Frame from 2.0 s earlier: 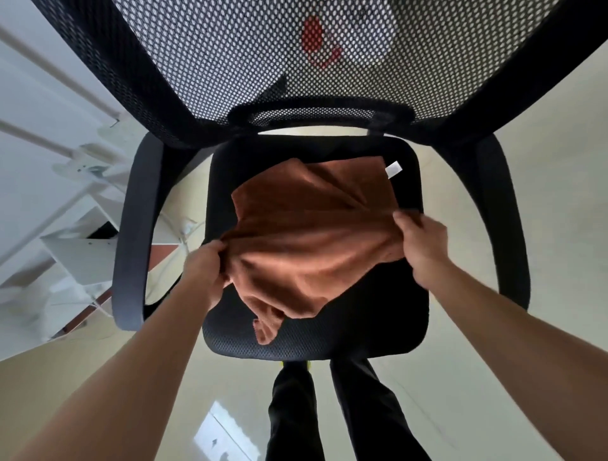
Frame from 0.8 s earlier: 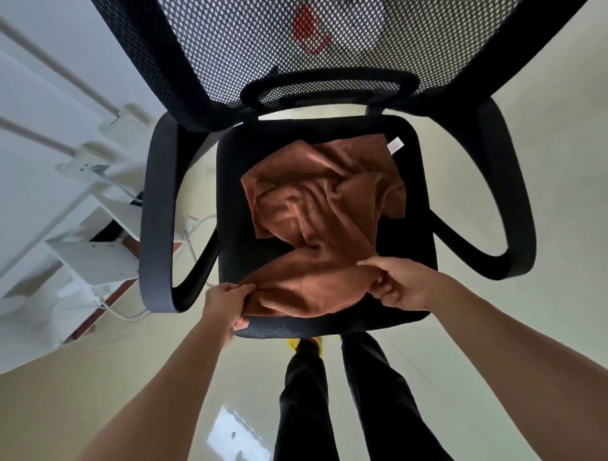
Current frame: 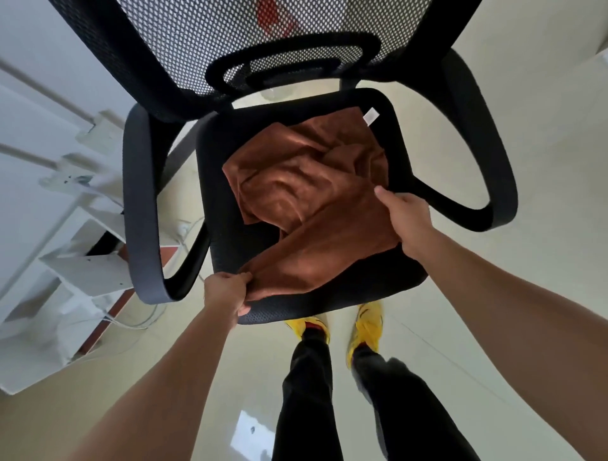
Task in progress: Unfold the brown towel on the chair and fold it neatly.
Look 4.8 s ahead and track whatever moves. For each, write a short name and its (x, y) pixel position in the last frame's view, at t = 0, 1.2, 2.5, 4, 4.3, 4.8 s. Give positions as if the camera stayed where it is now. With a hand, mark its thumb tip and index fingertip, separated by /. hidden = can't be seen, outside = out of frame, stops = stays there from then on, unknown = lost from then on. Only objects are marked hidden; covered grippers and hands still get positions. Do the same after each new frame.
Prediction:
brown towel: (312, 204) (346, 313) (314, 211) (322, 220) (324, 253) (321, 252)
left hand: (250, 275)/(242, 281) outside/(268, 454) (213, 166)/(221, 167) (250, 280)/(251, 286) (249, 318)/(246, 318) (227, 259)/(224, 251)
right hand: (377, 186)/(376, 196) (429, 408)/(438, 402) (384, 116)/(383, 128) (443, 237)/(435, 255) (446, 269)/(441, 276) (398, 225)/(394, 220)

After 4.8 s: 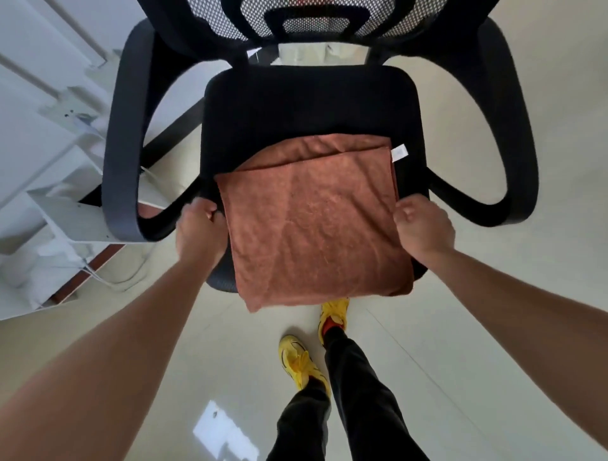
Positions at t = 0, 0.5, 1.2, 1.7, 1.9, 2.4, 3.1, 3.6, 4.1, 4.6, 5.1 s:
brown towel: (315, 226) (320, 220) (322, 211) (323, 214) (324, 208) (325, 209) (324, 210) (322, 210) (324, 214) (327, 173) (321, 167)
left hand: (214, 213)/(213, 206) (251, 169)/(244, 166) (247, 176)/(251, 175) (251, 171)/(251, 163) (250, 167)/(243, 157) (253, 128)/(252, 124) (241, 236)/(228, 240) (257, 302)/(249, 305) (234, 305)/(232, 309) (222, 155)/(222, 154) (293, 151)/(290, 143)
right hand: (401, 209)/(398, 205) (387, 130)/(389, 136) (374, 157)/(383, 139) (369, 168)/(370, 141) (380, 168)/(387, 163) (402, 138)/(401, 134) (411, 239)/(424, 239) (398, 290)/(402, 294) (428, 285)/(425, 287) (422, 149)/(420, 152) (360, 137)/(356, 132)

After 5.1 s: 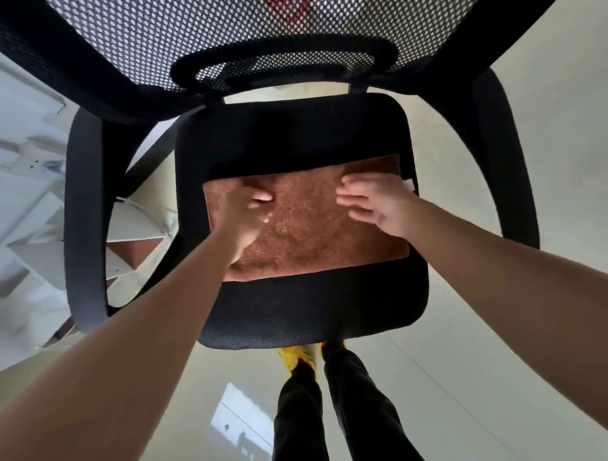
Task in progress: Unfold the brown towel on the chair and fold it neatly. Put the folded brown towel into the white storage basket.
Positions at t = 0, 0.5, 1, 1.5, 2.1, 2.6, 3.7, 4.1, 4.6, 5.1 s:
brown towel: (306, 221) (315, 217) (310, 219) (260, 216) (261, 223) (298, 229) (272, 240) (277, 252) (334, 309) outside
left hand: (275, 209)/(271, 197) (317, 266)/(314, 196) (293, 243)/(267, 190) (159, 244)/(157, 221) (232, 259)/(232, 236) (276, 237)/(281, 214) (251, 201)/(249, 200) (266, 245)/(291, 193) (292, 312)/(302, 288) outside
right hand: (346, 188)/(341, 181) (370, 214)/(398, 204) (364, 210)/(381, 189) (213, 249)/(220, 218) (302, 196)/(315, 188) (323, 230)/(341, 224) (274, 281)/(274, 261) (286, 279)/(313, 241) (361, 335)/(371, 312) outside

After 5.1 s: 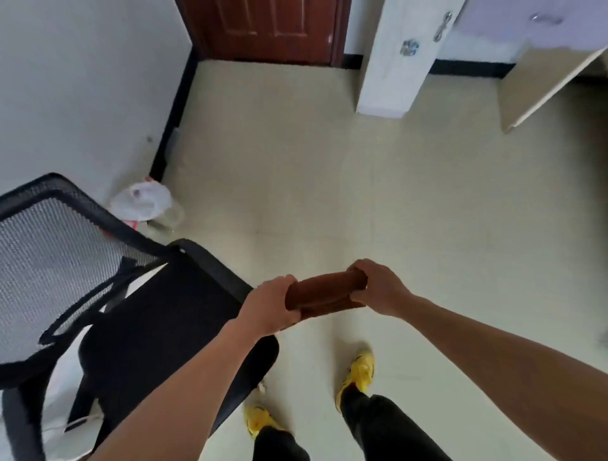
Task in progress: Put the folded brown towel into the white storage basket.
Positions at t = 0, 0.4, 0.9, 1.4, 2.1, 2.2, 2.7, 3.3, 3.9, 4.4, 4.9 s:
brown towel: (326, 294) (430, 142) outside outside outside outside outside outside outside outside hidden
left hand: (301, 311)/(299, 293) (391, 165)/(387, 147) outside outside outside outside outside outside outside outside (504, 31)/(485, 47)
right hand: (353, 297)/(348, 278) (450, 151)/(455, 135) outside outside outside outside outside outside outside outside outside

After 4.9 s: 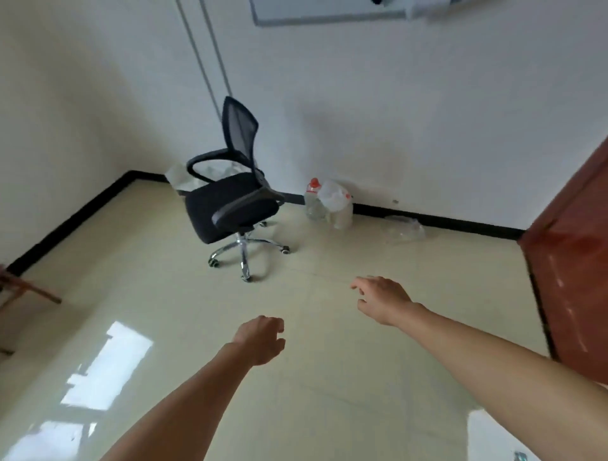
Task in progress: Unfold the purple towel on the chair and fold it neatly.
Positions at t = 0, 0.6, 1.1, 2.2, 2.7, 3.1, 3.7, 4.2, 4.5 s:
left hand: (283, 338)/(282, 327) outside outside outside outside outside outside outside outside
right hand: (361, 297)/(351, 283) (76, 332)/(69, 322) outside outside outside outside outside outside outside

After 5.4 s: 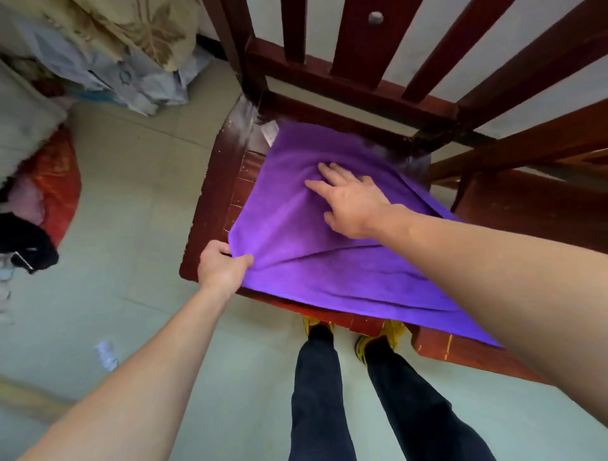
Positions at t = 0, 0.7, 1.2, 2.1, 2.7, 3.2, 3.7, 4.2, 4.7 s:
purple towel: (347, 247) (347, 229) (365, 227) (431, 250) (436, 248) (445, 248) (441, 257) (457, 261) (501, 285)
left hand: (250, 260)/(237, 256) (279, 181)/(271, 145) (426, 294)/(425, 284) (471, 348)/(465, 320) (498, 348)/(491, 332) (510, 310)/(504, 287) (524, 342)/(515, 325) (586, 400)/(558, 371) outside
right hand: (329, 211)/(309, 175) (362, 178)/(359, 153) (520, 309)/(534, 283) outside outside (560, 332)/(567, 323) (595, 373)/(606, 372) (605, 274)/outside outside

